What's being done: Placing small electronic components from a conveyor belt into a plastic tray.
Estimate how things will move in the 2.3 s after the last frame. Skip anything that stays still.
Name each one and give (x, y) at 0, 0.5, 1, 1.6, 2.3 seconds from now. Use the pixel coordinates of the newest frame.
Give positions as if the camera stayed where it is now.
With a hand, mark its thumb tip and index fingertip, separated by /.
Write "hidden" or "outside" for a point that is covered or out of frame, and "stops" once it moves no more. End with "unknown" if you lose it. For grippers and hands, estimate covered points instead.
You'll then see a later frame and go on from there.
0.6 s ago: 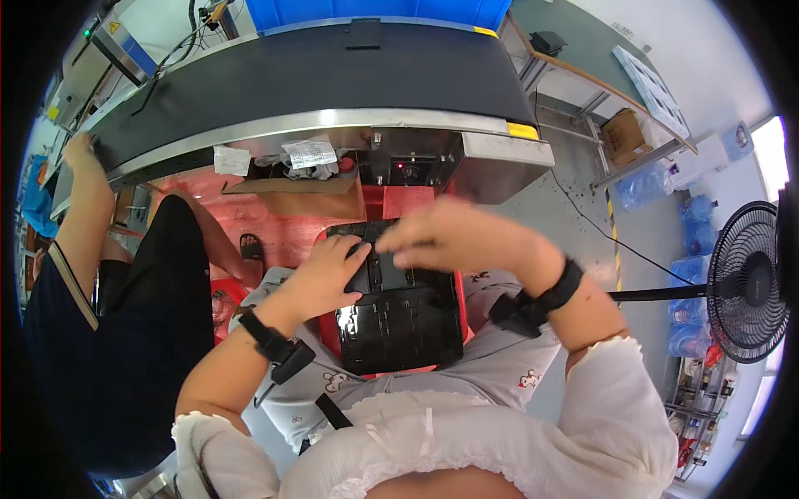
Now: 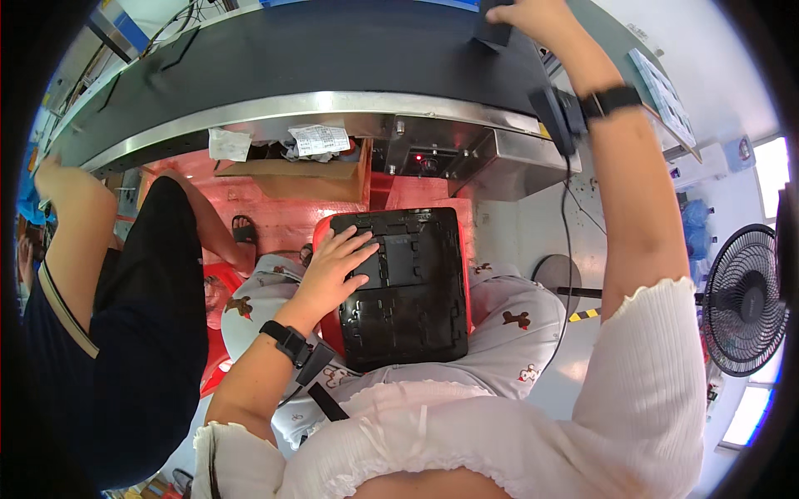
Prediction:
flat black rectangular component: (494, 22) (426, 245) (431, 250) (428, 263) (428, 263)
left hand: (363, 281)/(377, 246) (297, 274)/(278, 236) (265, 296)/(248, 282) (283, 299)/(263, 284) (349, 9)/outside
right hand: (494, 14)/outside (433, 232)/(425, 212) (437, 239)/(423, 218) (433, 279)/(421, 251) (522, 46)/(521, 17)

